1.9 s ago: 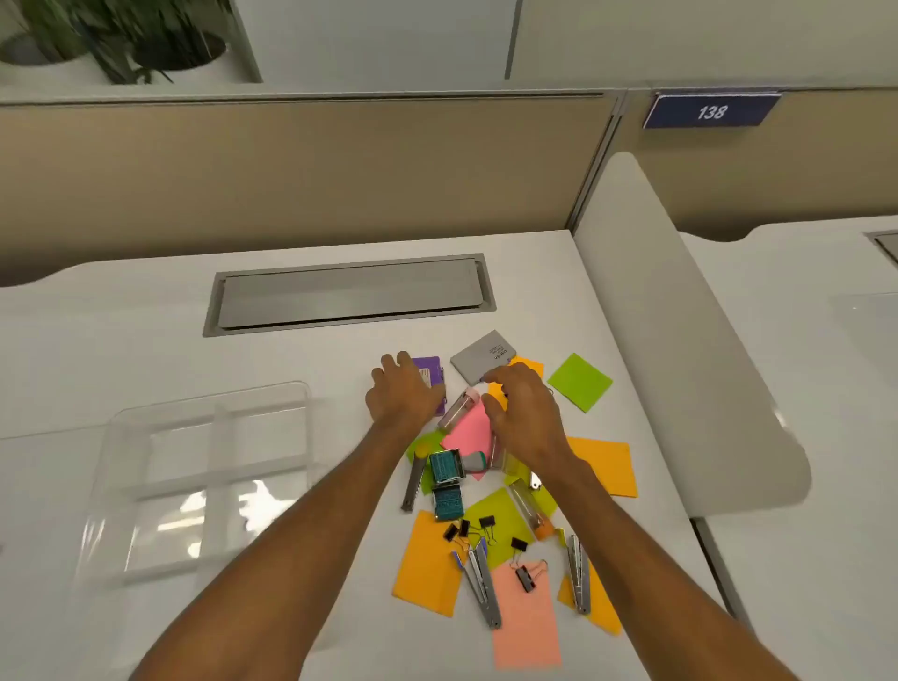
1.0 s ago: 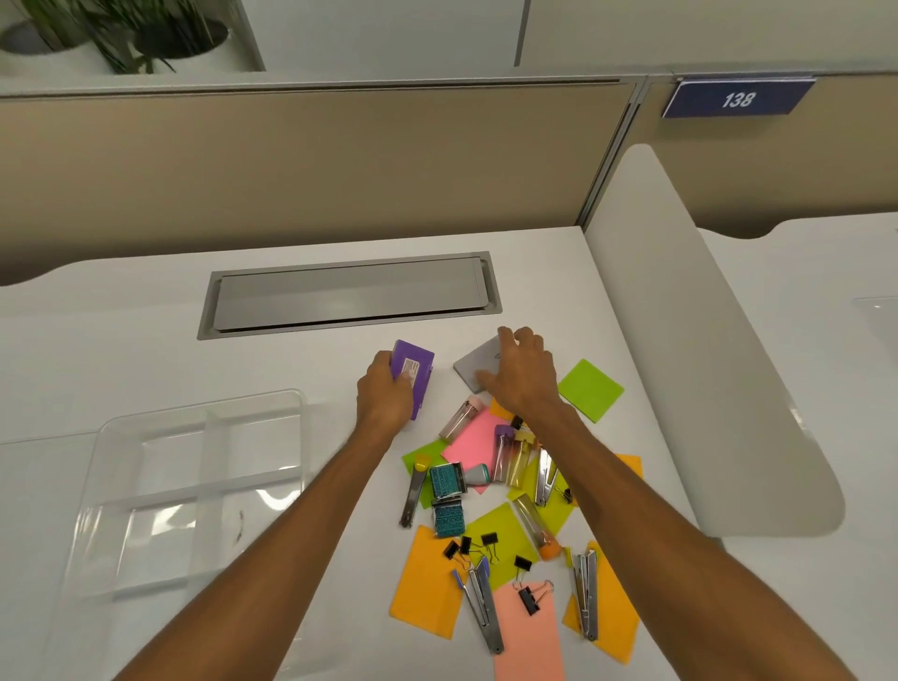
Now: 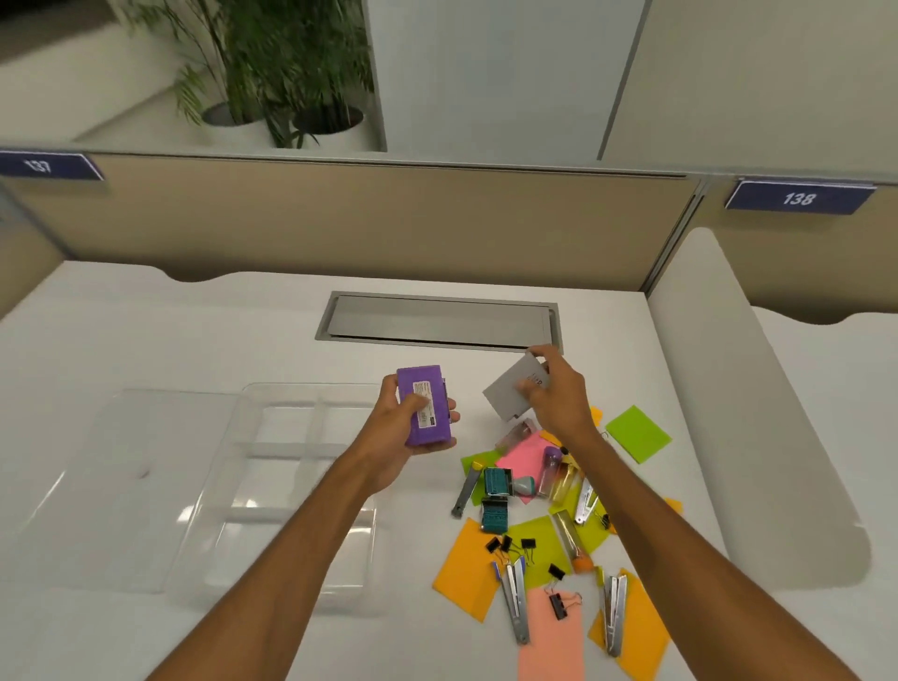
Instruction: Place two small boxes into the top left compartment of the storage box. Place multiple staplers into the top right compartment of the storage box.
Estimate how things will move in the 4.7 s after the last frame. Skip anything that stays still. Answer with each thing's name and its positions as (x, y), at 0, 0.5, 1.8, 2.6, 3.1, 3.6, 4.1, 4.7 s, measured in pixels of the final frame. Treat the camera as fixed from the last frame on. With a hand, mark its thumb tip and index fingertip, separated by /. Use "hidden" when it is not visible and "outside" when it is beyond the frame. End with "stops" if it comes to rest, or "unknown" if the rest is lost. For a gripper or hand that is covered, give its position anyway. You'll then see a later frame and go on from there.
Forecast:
small purple box: (424, 404) (287, 423) (289, 426) hidden hidden hidden hidden hidden
small grey box: (514, 388) (415, 413) (327, 414) (272, 424) stops
blue-tipped metal stapler: (514, 598) (514, 598) (514, 598) (514, 598) (514, 598) (514, 598) (514, 598) (511, 578)
left hand: (428, 396)/(424, 378) (267, 399)/(309, 398) (259, 421)/(276, 414) (216, 396)/(232, 379) (233, 404)/(245, 386) (320, 428)/(332, 417) (448, 510)/(447, 478) (471, 506)/(462, 480)
right hand: (523, 382)/(530, 355) (421, 404)/(428, 374) (337, 410)/(348, 393) (271, 415)/(277, 405) (284, 409)/(291, 398) (381, 437)/(384, 431) (497, 545)/(511, 536) (498, 580)/(518, 546)

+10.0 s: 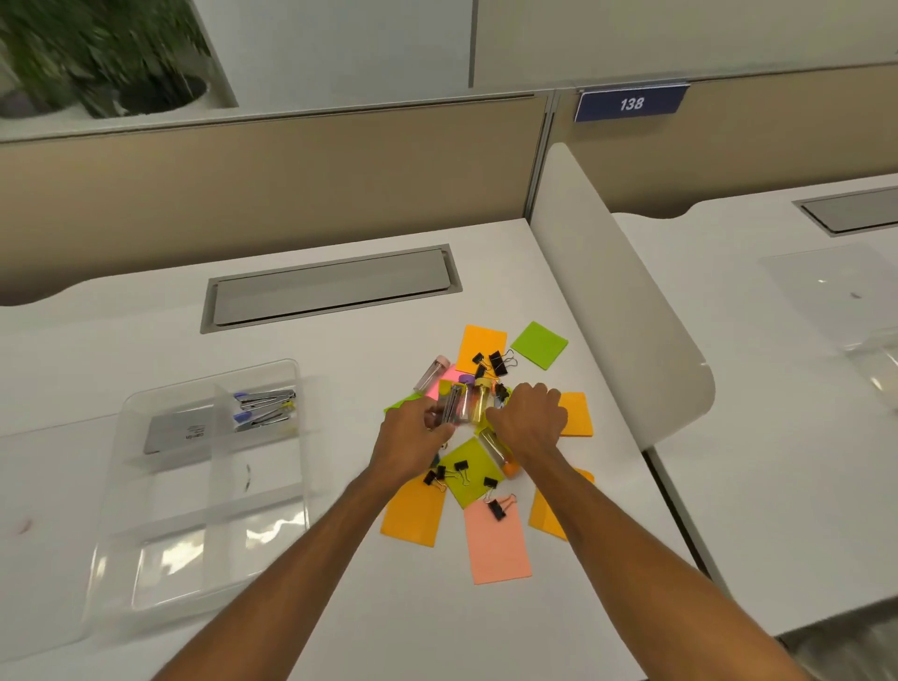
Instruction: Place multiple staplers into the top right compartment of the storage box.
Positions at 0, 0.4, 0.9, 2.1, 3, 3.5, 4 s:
lime-tipped metal stapler: (453, 406) (451, 407) (458, 407) (271, 400) (268, 407) stops
orange-tipped metal stapler: (500, 395) (503, 384) (513, 387) (336, 403) (261, 396) (251, 404) hidden
left hand: (452, 423)/(448, 407) (454, 421)/(449, 406) (457, 426)/(455, 410) (243, 416)/(253, 403) (204, 404)/(216, 387) (190, 396)/(202, 381) (241, 386)/(261, 382)
right hand: (498, 410)/(515, 408) (494, 391)/(521, 407) (527, 390)/(527, 414) (346, 416)/(343, 405) (279, 382)/(270, 369) (264, 406)/(262, 386) (306, 381)/(297, 373)

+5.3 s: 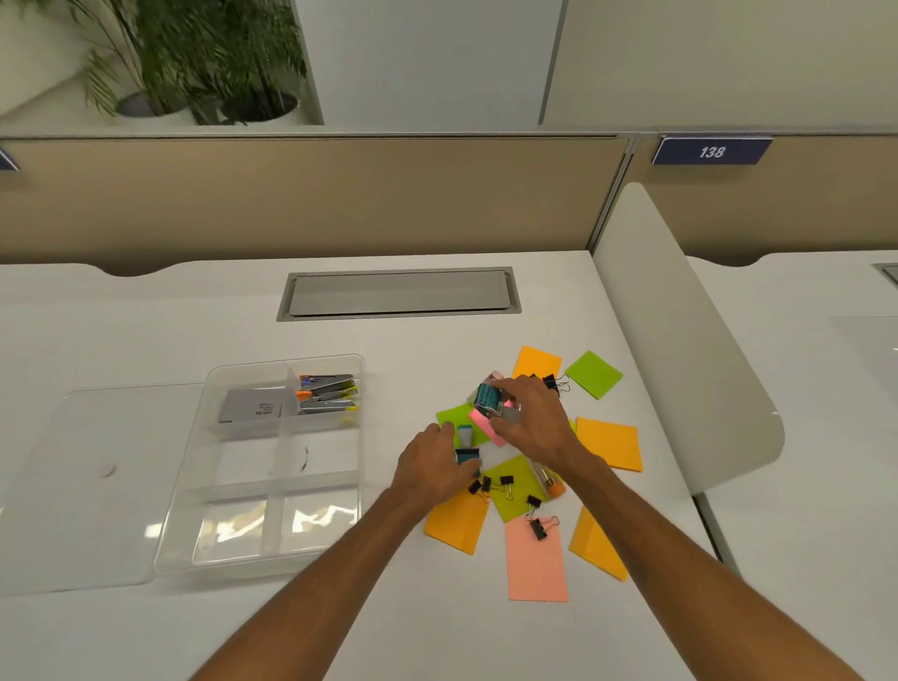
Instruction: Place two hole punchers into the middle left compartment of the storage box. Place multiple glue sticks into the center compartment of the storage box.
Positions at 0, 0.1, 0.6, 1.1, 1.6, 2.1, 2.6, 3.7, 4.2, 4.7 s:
teal hole puncher: (490, 400) (500, 399) (493, 402) (357, 401) (301, 420) (271, 432) hidden (265, 447) stops
teal hole puncher: (466, 449) (469, 447) (447, 416) (271, 415) (256, 446) (239, 465) stops
orange-capped glue stick: (547, 477) (547, 477) (547, 477) (547, 477) (547, 477) (547, 477) (547, 477) (547, 477) (536, 462) (502, 441)
left hand: (479, 459)/(454, 438) (493, 457)/(458, 439) (458, 431)/(440, 426) (278, 438)/(261, 426) (252, 461)/(233, 454) (200, 442)/(203, 431) (202, 440)/(204, 425) (361, 439)/(374, 432) (476, 464)/(485, 451) (499, 443)/(502, 429)
right hand: (490, 416)/(492, 387) (499, 419)/(502, 386) (491, 420)/(496, 391) (347, 423)/(349, 394) (274, 446)/(282, 413) (230, 448)/(258, 420) (242, 451)/(254, 418) (441, 448)/(447, 437) (554, 483)/(547, 459) (518, 437)/(525, 420)

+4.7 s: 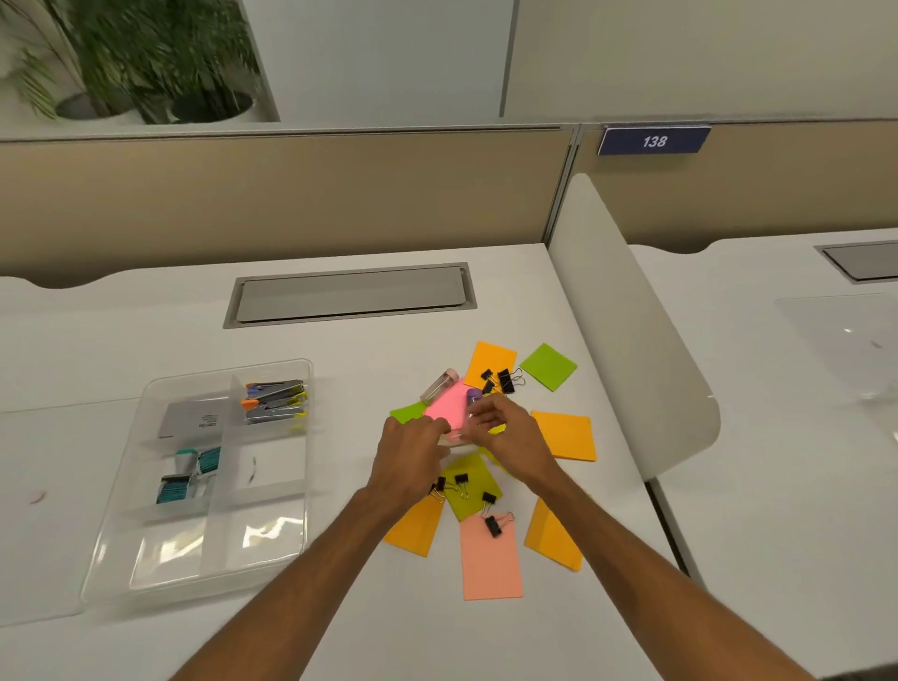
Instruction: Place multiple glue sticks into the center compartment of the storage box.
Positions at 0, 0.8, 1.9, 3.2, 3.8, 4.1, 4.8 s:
orange-capped glue stick: (452, 438) (405, 411) hidden (250, 452) (245, 465) stops
yellow glue stick: (485, 409) (490, 395) (286, 415) (266, 464) stops
purple-capped glue stick: (473, 403) (473, 403) (473, 403) (473, 403) (473, 403) (489, 402) (494, 399)
left hand: (447, 440)/(449, 427) (407, 423)/(397, 415) (252, 459)/(247, 442) (219, 444)/(211, 426) (353, 422)/(355, 406) (399, 425)/(400, 409) (436, 382)/(433, 379)
right hand: (464, 434)/(471, 416) (483, 407)/(491, 421) (288, 425)/(290, 408) (274, 456)/(262, 445) (426, 403)/(427, 397) (466, 413)/(495, 393) (492, 409)/(501, 398)

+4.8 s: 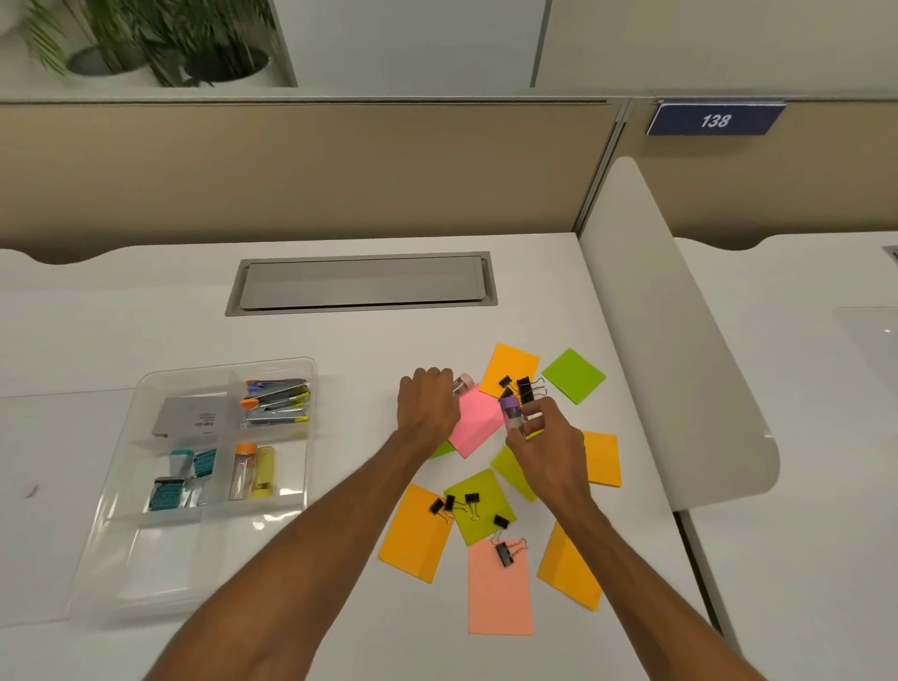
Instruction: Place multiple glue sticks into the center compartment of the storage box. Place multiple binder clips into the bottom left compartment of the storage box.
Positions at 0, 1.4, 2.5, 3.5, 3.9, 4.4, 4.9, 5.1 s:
pink-capped glue stick: (462, 385) hidden (278, 467) stops
purple-capped glue stick: (512, 414) (308, 446) (293, 468) stops
small black binder clip: (538, 467) (538, 467) (538, 467) (538, 467) (525, 463) (508, 458) (490, 452) (473, 439)
left hand: (450, 390)/(446, 385) (288, 472)/(275, 449) (212, 454)/(218, 428) (288, 445)/(298, 428) (395, 463)/(404, 446) (453, 485)/(459, 468) (489, 463)/(496, 438) (473, 453)/(476, 441)
right hand: (510, 428)/(521, 416) (298, 460)/(309, 423) (287, 470)/(276, 444) (347, 449)/(339, 440) (473, 467)/(471, 451) (554, 485)/(534, 454) (491, 454)/(503, 445) (496, 438)/(500, 434)

